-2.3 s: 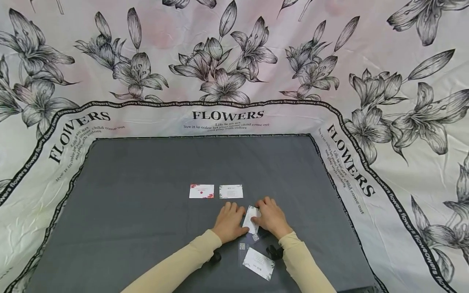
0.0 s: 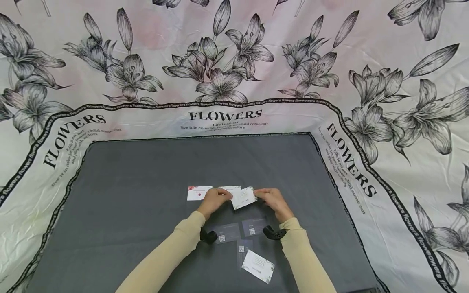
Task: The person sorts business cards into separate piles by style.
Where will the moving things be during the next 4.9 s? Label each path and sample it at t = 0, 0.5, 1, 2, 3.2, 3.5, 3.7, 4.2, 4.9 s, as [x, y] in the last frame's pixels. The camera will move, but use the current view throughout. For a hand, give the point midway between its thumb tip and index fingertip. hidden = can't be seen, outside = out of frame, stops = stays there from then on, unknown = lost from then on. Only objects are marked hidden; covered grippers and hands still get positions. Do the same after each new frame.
white business card with green leaf border: [243, 198] [233, 184] [228, 188] [229, 192] [228, 193] [228, 193] [229, 194] stops
left hand: [236, 196] [226, 186] [221, 188] [221, 195] [219, 195] [219, 195] [219, 195] [230, 194] [259, 251]
right hand: [258, 192] [249, 182] [244, 187] [245, 192] [245, 193] [245, 193] [245, 194] [250, 192] [270, 246]

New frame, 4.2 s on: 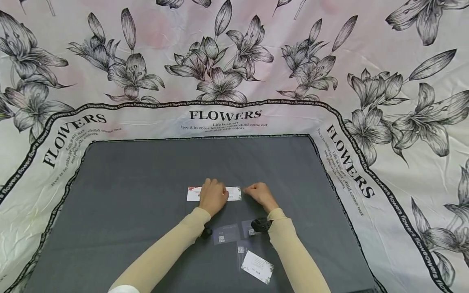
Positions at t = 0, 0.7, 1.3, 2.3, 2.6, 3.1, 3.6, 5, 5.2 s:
white business card with green leaf border: [257, 267] [257, 267] [259, 265] [260, 269] [263, 252] [241, 208] [232, 197] [230, 193] [230, 193]
left hand: [230, 194] [257, 251] [257, 256] [255, 256] [254, 244] [235, 203] [226, 194] [222, 192] [221, 192]
right hand: [249, 192] [269, 247] [272, 264] [274, 262] [274, 242] [256, 201] [246, 191] stops

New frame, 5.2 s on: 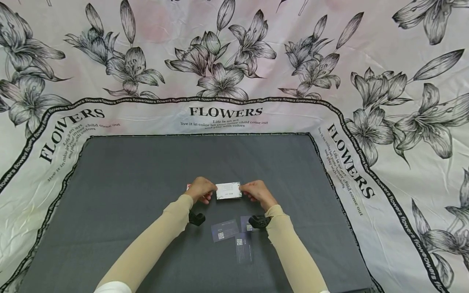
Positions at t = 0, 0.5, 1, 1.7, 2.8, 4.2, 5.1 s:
left hand: [220, 190] [221, 188] [220, 188] [218, 189] [219, 190] [245, 207] [250, 216]
right hand: [245, 190] [245, 191] [246, 192] [244, 192] [245, 192] [263, 210] [260, 217]

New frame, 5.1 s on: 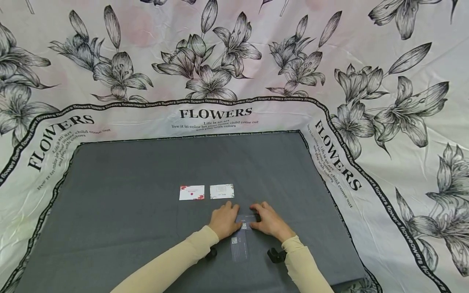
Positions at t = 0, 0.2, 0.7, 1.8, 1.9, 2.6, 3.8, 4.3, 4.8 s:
dark business card with QR code: [246, 221] [246, 221] [247, 221] [249, 218] [249, 218] [249, 206] [256, 189] stops
left hand: [243, 215] [244, 216] [243, 218] [242, 217] [242, 217] [241, 208] [248, 192] stops
right hand: [253, 215] [253, 216] [253, 218] [262, 215] [262, 214] [262, 202] [269, 189] stops

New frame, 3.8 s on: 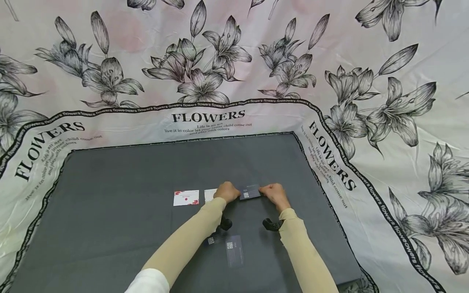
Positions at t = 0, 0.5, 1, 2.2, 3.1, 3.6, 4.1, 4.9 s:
dark business card with QR code: [214, 238] [214, 238] [214, 238] [214, 238] [209, 234] [207, 235] [208, 234] [230, 213]
left hand: [242, 194] [242, 195] [241, 195] [224, 194] [202, 233] [202, 242] [203, 232] [223, 209]
right hand: [263, 192] [264, 192] [264, 193] [250, 198] [229, 226] [226, 231] [226, 229] [247, 211]

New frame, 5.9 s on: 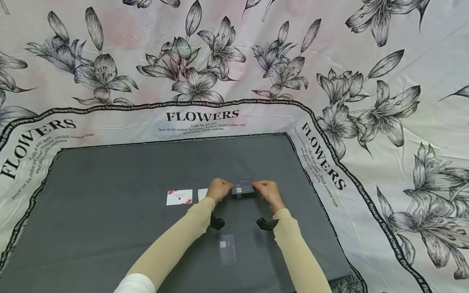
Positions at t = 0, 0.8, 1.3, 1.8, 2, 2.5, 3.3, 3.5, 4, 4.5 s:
left hand: [235, 189] [236, 191] [235, 191] [234, 191] [234, 191] [235, 192] [225, 229] [224, 231] [226, 239] [229, 237]
right hand: [257, 184] [257, 189] [256, 189] [256, 190] [257, 190] [257, 190] [234, 229] [237, 245] [237, 257] [235, 254]

